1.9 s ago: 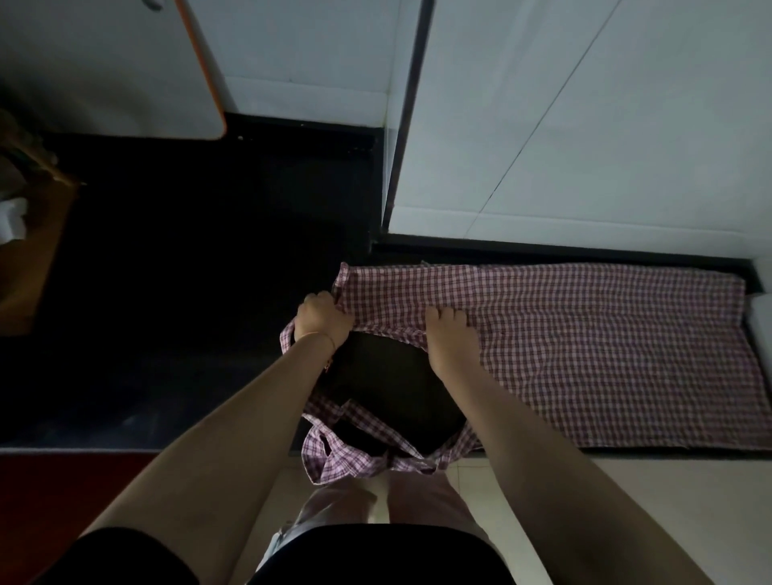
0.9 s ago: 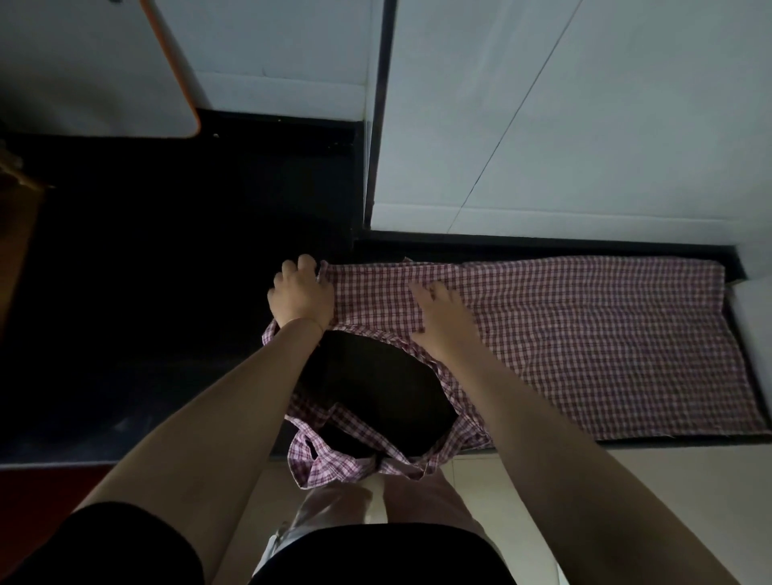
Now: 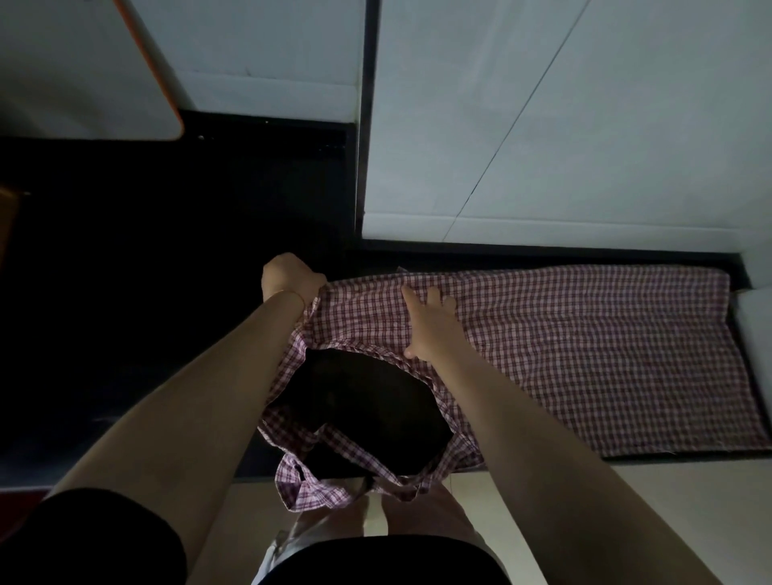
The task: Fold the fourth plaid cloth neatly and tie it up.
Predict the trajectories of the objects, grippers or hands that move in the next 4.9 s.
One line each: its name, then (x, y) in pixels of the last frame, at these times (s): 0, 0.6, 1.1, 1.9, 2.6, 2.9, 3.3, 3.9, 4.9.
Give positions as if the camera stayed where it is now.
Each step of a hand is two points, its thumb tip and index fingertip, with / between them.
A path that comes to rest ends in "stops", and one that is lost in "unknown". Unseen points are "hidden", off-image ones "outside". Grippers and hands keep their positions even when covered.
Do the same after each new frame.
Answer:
red and white plaid apron: (513, 362) (511, 365) (510, 365) (506, 380) (515, 378) (516, 376) (515, 380) (513, 378) (508, 376)
left hand: (318, 277)/(309, 286) (318, 282)/(319, 280) (310, 286)/(304, 272) (382, 301)/(365, 283) (425, 294)/(416, 282) (411, 280)/(407, 286) (447, 286)/(428, 283) (422, 275)/(425, 271) (481, 334)/(487, 299)
right hand: (410, 354)/(406, 287) (409, 354)/(408, 287) (410, 353)/(409, 285) (464, 304)/(466, 308) (496, 293)/(500, 294) (498, 289)/(506, 290) (490, 296)/(496, 281) (490, 286)/(495, 292) (504, 279)/(511, 287)

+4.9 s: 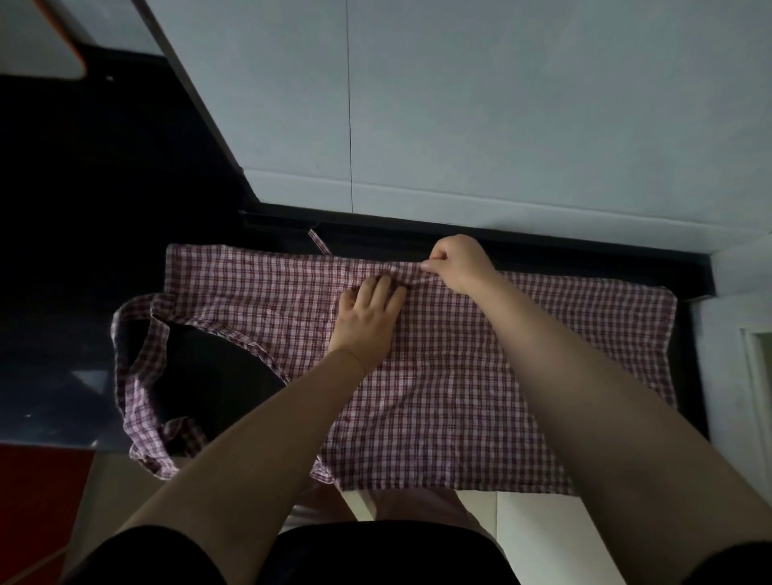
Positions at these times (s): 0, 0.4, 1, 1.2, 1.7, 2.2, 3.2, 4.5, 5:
red and white plaid apron: (416, 368) (417, 368) (404, 355) (404, 355) (404, 355) (404, 355) (404, 355) (411, 351) (417, 340)
left hand: (386, 320)/(398, 281) (380, 319)/(411, 276) (384, 308)/(399, 262) (410, 306)/(413, 272) (453, 308)/(448, 275) (457, 303)/(443, 256) (456, 302)/(444, 259) (368, 453)/(368, 444) (395, 321)/(378, 327)
right hand: (420, 260)/(429, 270) (425, 265)/(441, 273) (437, 291)/(451, 258) (425, 316)/(431, 286) (479, 293)/(482, 265) (523, 300)/(537, 269) (554, 320)/(587, 299) (585, 468)/(581, 464) (610, 351)/(614, 363)

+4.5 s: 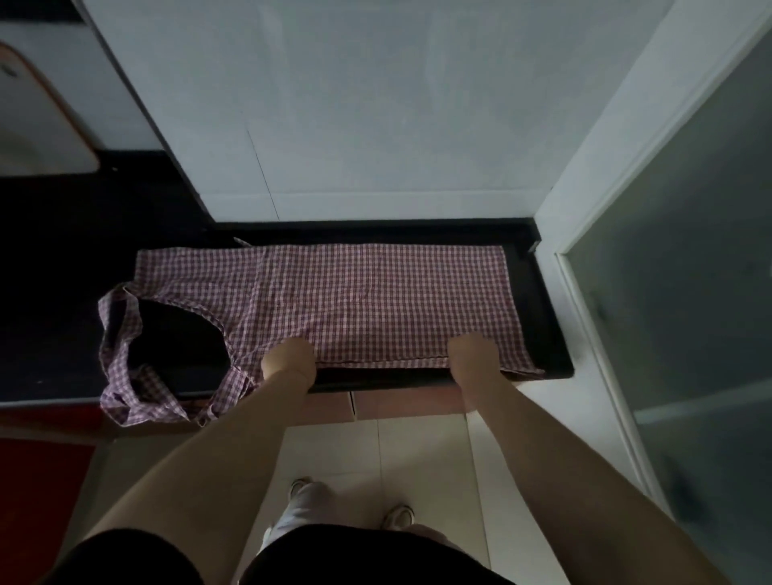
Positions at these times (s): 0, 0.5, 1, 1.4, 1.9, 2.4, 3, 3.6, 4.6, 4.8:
red and white plaid apron: (332, 308) (338, 303) (332, 309) (314, 303) (340, 310) (340, 310) (340, 310) (362, 304) (352, 308) (351, 305)
left hand: (296, 365)/(298, 365) (305, 270)/(296, 278) (307, 262)/(300, 263) (367, 265)/(369, 252) (428, 303)/(419, 261) (427, 283)/(418, 257) (379, 281)/(378, 257) (274, 298)/(272, 289) (313, 300)/(309, 275) (302, 277)/(299, 271)
right hand: (458, 355)/(458, 357) (457, 272)/(464, 281) (448, 256)/(452, 267) (450, 263)/(458, 260) (469, 248)/(473, 235) (481, 273)/(496, 256) (455, 272)/(458, 257) (303, 308)/(311, 314) (352, 278)/(356, 287) (333, 270)/(334, 282)

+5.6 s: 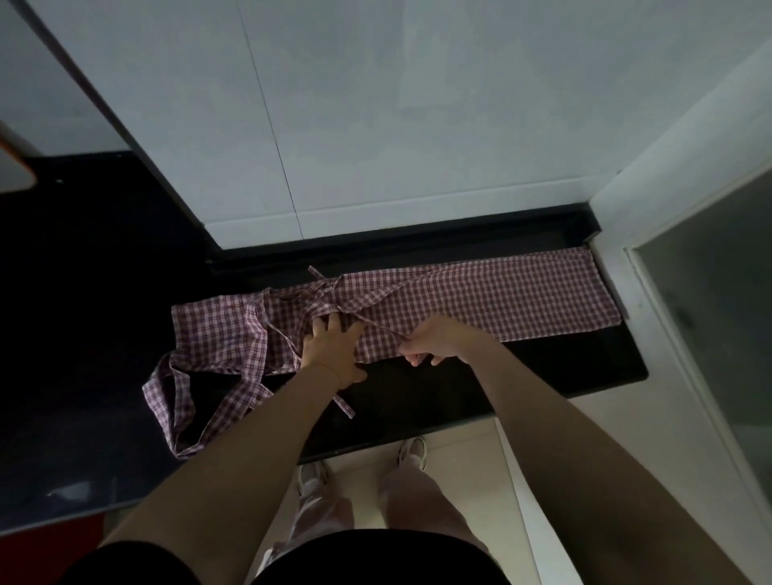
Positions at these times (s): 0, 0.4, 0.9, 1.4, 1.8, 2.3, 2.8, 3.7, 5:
red and white plaid apron: (388, 314) (385, 311) (387, 315) (391, 333) (398, 330) (395, 329) (381, 331) (372, 332) (387, 330)
left hand: (364, 375)/(361, 317) (361, 371)/(361, 316) (370, 359)/(362, 321) (332, 324)/(305, 292) (292, 306)/(288, 289) (289, 292)/(292, 298) (282, 305)/(280, 320) (251, 306)/(266, 300) (335, 303)/(324, 289)
right hand: (402, 350)/(407, 360) (393, 317)/(401, 332) (462, 249)/(474, 247) (365, 283)/(362, 282) (323, 300)/(323, 298) (322, 286)/(336, 305) (298, 263)/(301, 272) (297, 274)/(310, 286) (431, 234)/(427, 246)

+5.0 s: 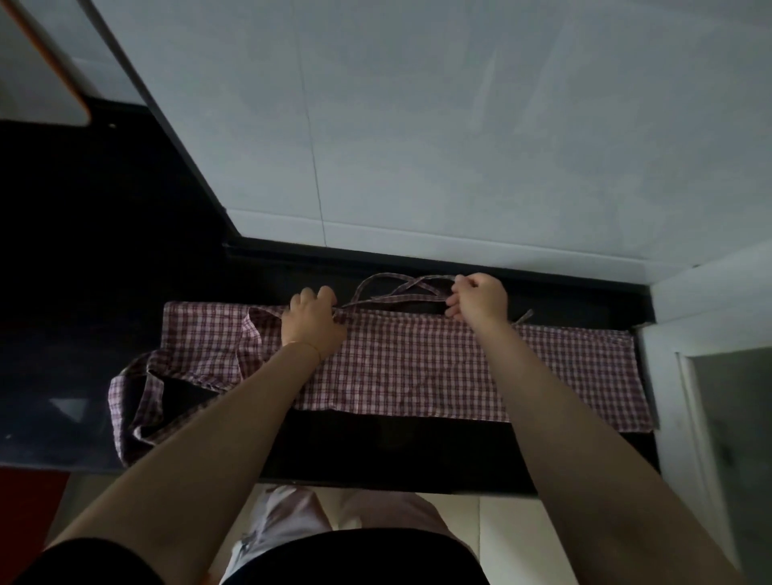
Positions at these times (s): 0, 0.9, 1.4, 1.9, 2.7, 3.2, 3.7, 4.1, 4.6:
left hand: (340, 322)/(333, 304) (358, 302)/(343, 297) (343, 299)/(331, 292) (345, 282)/(318, 274) (256, 387)/(228, 355) (145, 348)/(143, 362) (239, 406)/(238, 379) (204, 348)/(194, 360) (196, 344)/(198, 307)
right hand: (462, 278)/(453, 288) (534, 284)/(549, 263) (486, 314)/(491, 306) (463, 319)/(494, 287) (294, 362)/(304, 375) (284, 392)/(340, 354) (302, 355)/(301, 382) (316, 358)/(316, 365) (308, 369)/(326, 350)

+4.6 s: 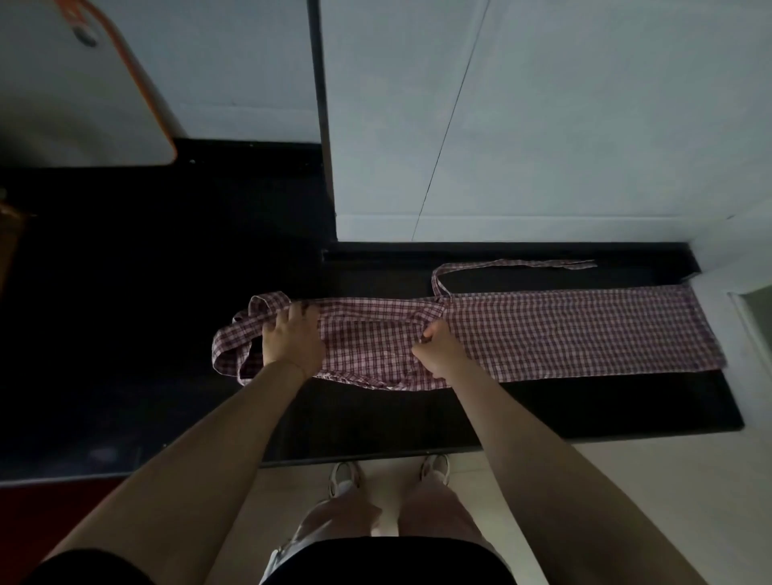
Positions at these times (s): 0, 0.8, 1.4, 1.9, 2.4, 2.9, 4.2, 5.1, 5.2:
red and white plaid apron: (482, 338) (467, 335) (465, 339) (465, 336) (468, 337) (495, 335) (558, 335) (525, 339) (520, 338)
left hand: (316, 339)/(310, 307) (281, 339)/(254, 316) (221, 303)/(217, 317) (248, 327)/(240, 343) (264, 293)/(279, 307) (311, 318)/(309, 331) (414, 344)/(387, 330) (441, 343)/(418, 309) (439, 341)/(416, 307)
right hand: (418, 349)/(427, 332) (361, 320)/(357, 305) (346, 337)/(347, 312) (334, 347)/(325, 311) (244, 339)/(266, 297) (366, 306)/(364, 304) (517, 336)/(521, 335) (543, 318)/(535, 317) (537, 324)/(536, 319)

